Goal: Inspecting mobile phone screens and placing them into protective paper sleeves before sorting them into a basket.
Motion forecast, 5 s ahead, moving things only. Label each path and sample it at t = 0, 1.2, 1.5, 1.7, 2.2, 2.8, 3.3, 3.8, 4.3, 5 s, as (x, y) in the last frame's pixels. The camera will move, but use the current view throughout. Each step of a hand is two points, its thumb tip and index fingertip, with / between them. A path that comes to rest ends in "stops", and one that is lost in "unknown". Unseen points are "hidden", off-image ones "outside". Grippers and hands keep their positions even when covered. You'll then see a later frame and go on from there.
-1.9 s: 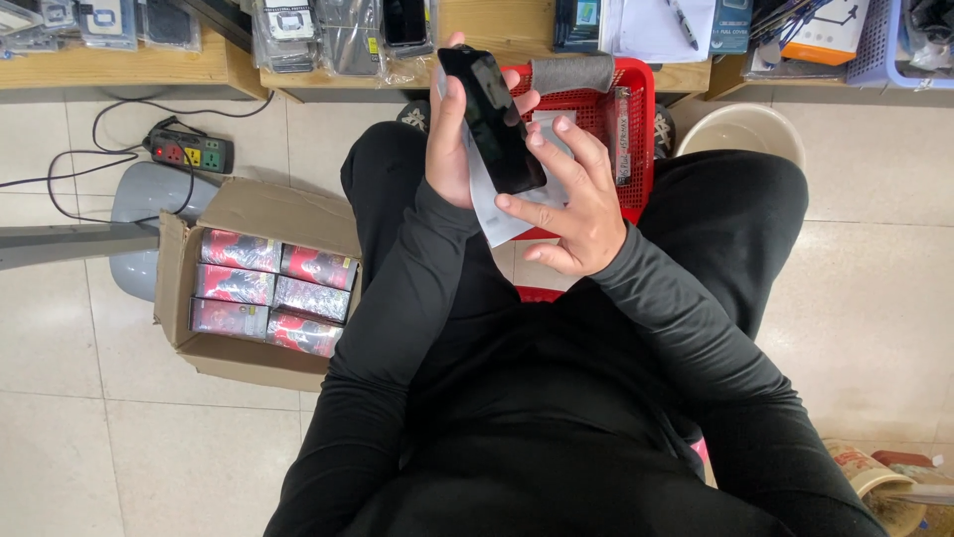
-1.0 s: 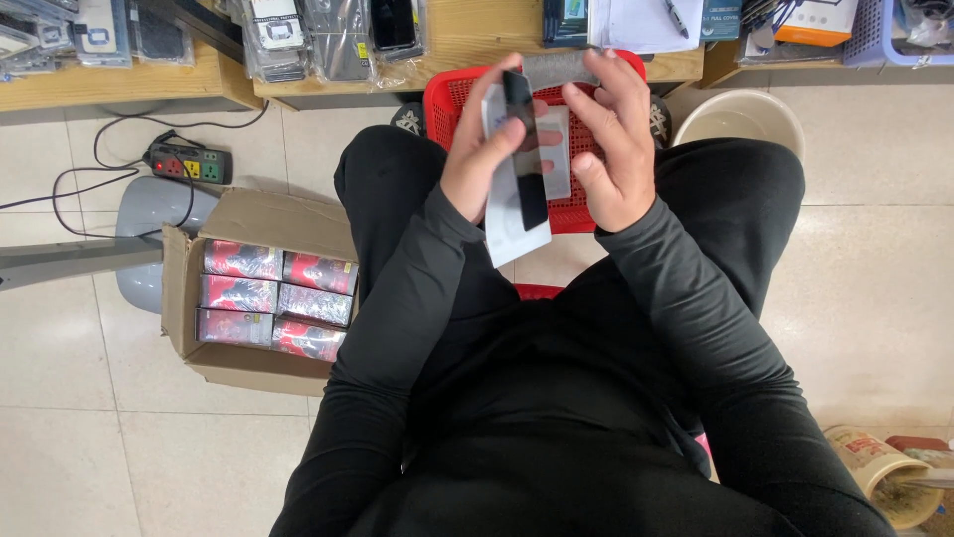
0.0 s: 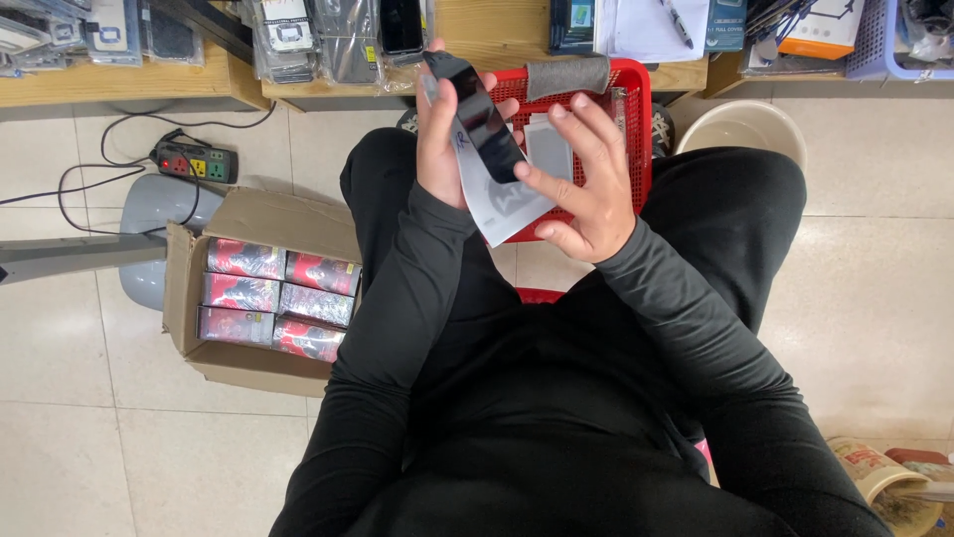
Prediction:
black phone screen glass: (477, 116) (465, 119) (470, 122) (498, 139) (543, 172) (584, 163) (604, 174) (602, 174) (605, 164) (627, 155)
white paper sleeve marked XR-11: (483, 182) (481, 201) (488, 209) (507, 224) (513, 190) (530, 149) (528, 152) (528, 153) (533, 163) (549, 197)
left hand: (440, 86)/(439, 45) (416, 88)/(447, 44) (419, 90)/(453, 44) (451, 97)/(491, 48) (527, 141)/(573, 97) (559, 143)/(541, 73) (552, 141)/(546, 88) (551, 138)/(548, 89) (520, 121)/(544, 114) (559, 154)/(547, 146)
right hand: (543, 238)/(516, 165) (538, 240)/(511, 176) (543, 232)/(516, 165) (564, 198)/(533, 138) (611, 154)/(588, 91) (639, 116)/(608, 62) (678, 111)/(586, 89) (672, 105)/(589, 87) (675, 88)/(600, 76) (692, 81)/(632, 48)

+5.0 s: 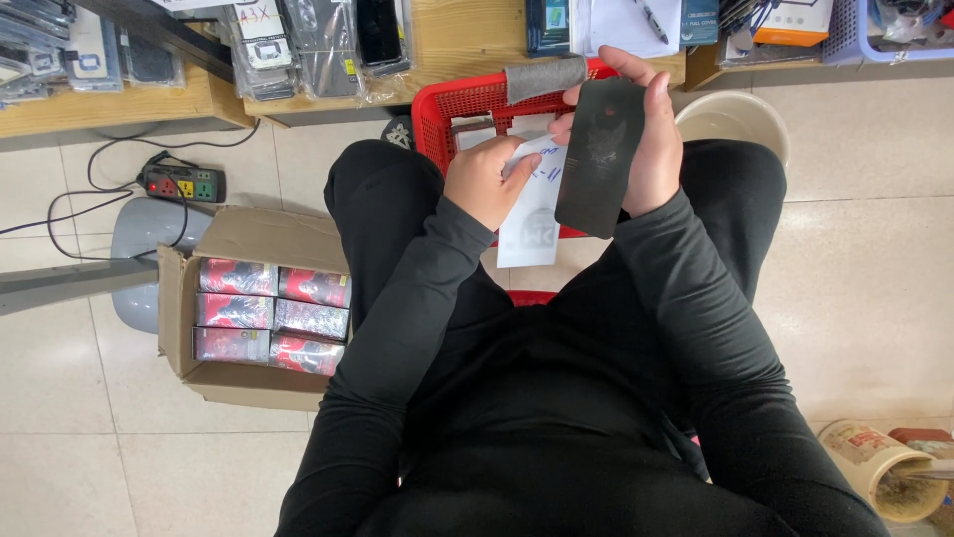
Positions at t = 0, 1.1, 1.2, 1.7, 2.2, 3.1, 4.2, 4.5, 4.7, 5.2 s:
black phone screen glass: (601, 157) (634, 109) (631, 110) (627, 112) (618, 117) (530, 129) hidden hidden hidden hidden
white paper sleeve marked XR-11: (531, 201) (533, 158) (532, 155) (533, 156) (533, 161) (520, 195) (532, 175) (535, 173) (524, 157) (493, 136)
left hand: (537, 158)/(526, 150) (532, 145)/(526, 150) (533, 147)/(529, 146) (538, 151)/(538, 145) (546, 154)/(545, 149) (521, 134)/(508, 162) (514, 130)/(515, 116) (533, 144)/(532, 134) (517, 132)/(516, 119) (450, 96)/(457, 73)
right hand: (657, 82)/(599, 51) (735, 71)/(688, 44) (736, 72)/(687, 46) (728, 72)/(683, 59) (710, 66)/(680, 61) (526, 159)/(531, 99) (545, 136)/(550, 111) (548, 130)/(554, 120) (542, 139)/(552, 112) (502, 205)/(497, 211)

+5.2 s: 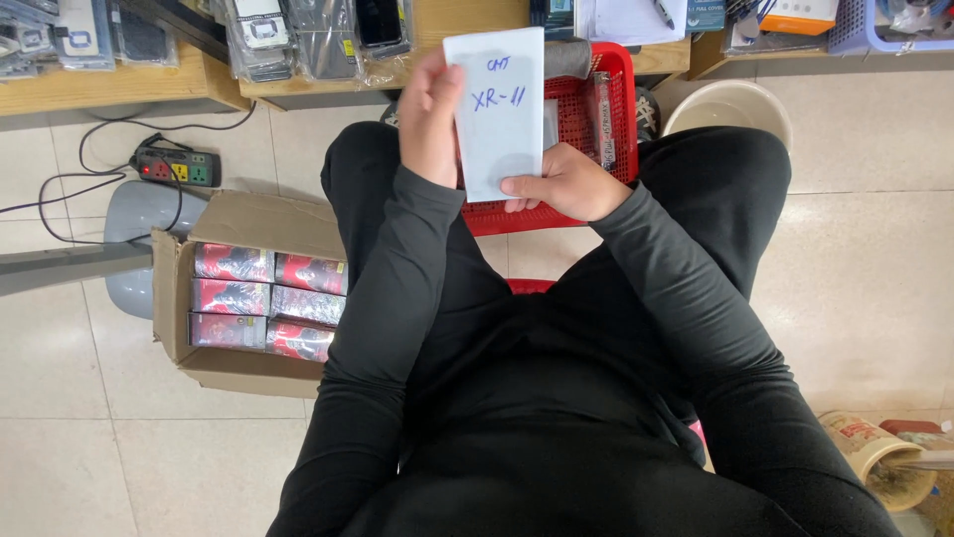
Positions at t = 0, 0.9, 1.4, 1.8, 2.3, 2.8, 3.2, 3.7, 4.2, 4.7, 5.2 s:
white paper sleeve marked XR-11: (498, 115) hidden (501, 102) (499, 142) stops
plain white paper sleeve: (550, 127) (550, 127) (550, 127) (550, 127) (578, 45) (557, 87) (525, 119) (530, 118) (488, 107) (496, 110) (596, 203)
black phone screen glass: hidden hidden hidden hidden hidden hidden hidden hidden (488, 16) (498, 14) (620, 118)
left hand: (455, 72)/(462, 50) (468, 72)/(444, 48) (637, 213)/(643, 188) (642, 227)/(648, 184) (612, 201)/(612, 169) (512, 88)/(521, 80) (460, 76)/(529, 75) (470, 91)/(559, 113) (453, 81)/(544, 98) (449, 85)/(543, 104) (555, 174)/(623, 205)
right hand: (505, 188)/(500, 195) (533, 107)/(527, 121) (514, 120)/(523, 120) (556, 81)/(598, 63) (561, 99)/(585, 95) (515, 118)/(517, 109) (505, 197)/(511, 221) (514, 195)/(515, 205) (515, 202)/(509, 189) (516, 190)/(510, 183) (677, 129)/(605, 69)

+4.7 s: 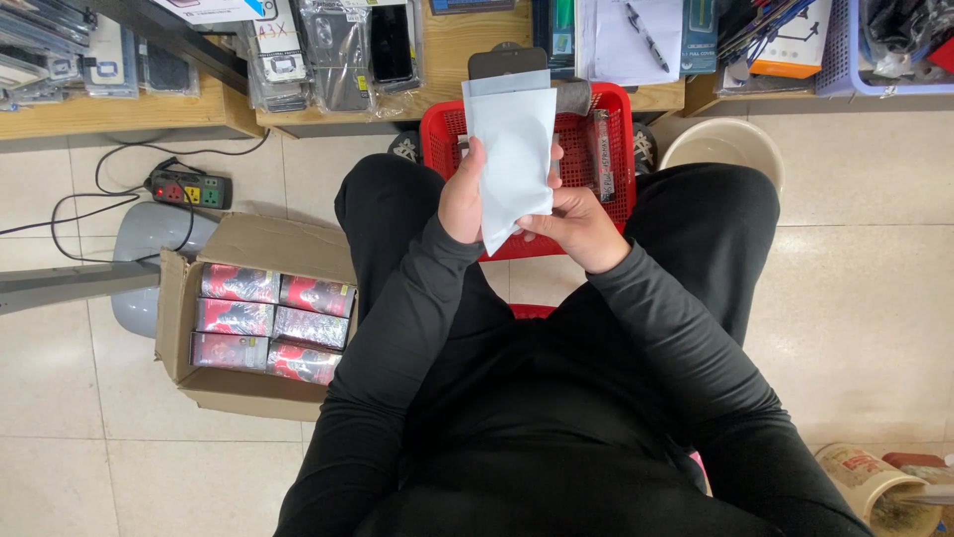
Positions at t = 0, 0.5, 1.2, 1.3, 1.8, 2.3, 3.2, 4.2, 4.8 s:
plain white paper sleeve: (511, 160) (641, 231) (633, 247) (630, 250) (626, 245) (600, 279) (519, 143) (472, 109) (523, 129)
black phone screen glass: (507, 63) (619, 157) (644, 153) (651, 148) (665, 140) (562, 215) (527, 193) (482, 165) (515, 182)
left hand: (460, 124)/(547, 143) (558, 207)/(622, 236) (571, 221)/(628, 244) (572, 229)/(630, 249) (568, 206)/(633, 229) (532, 172)/(598, 196) (501, 150)/(558, 155) (444, 124)/(513, 132) (485, 140)/(538, 143)
right hand: (520, 220)/(514, 213) (672, 168)/(604, 112) (722, 135)/(659, 86) (740, 119)/(679, 75) (775, 90)/(717, 63) (623, 137)/(576, 139) (563, 184)/(563, 113) (495, 272)/(463, 219) (543, 220)/(536, 144)

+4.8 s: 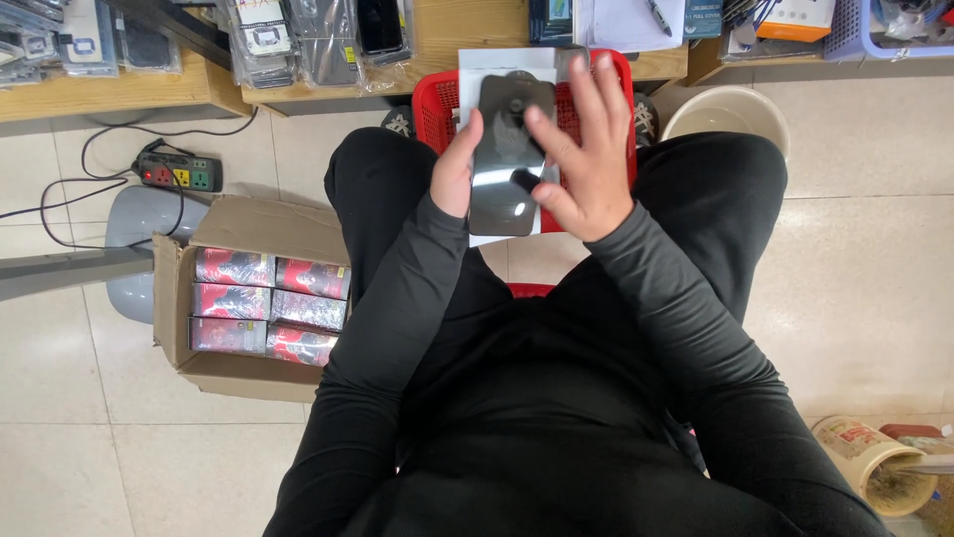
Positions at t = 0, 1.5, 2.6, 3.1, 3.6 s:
plain white paper sleeve: (499, 63) (447, 41) (445, 38) (505, 77) (528, 117)
black phone screen glass: (510, 154) (470, 130) (468, 126) (513, 157) (534, 180)
left hand: (477, 109)/(534, 111) (422, 90)/(498, 86) (420, 89)/(495, 85) (482, 114)/(531, 100) (520, 139)/(563, 137)
right hand: (539, 193)/(530, 110) (473, 261)/(439, 204) (478, 266)/(437, 215) (514, 214)/(482, 157) (555, 175)/(545, 101)

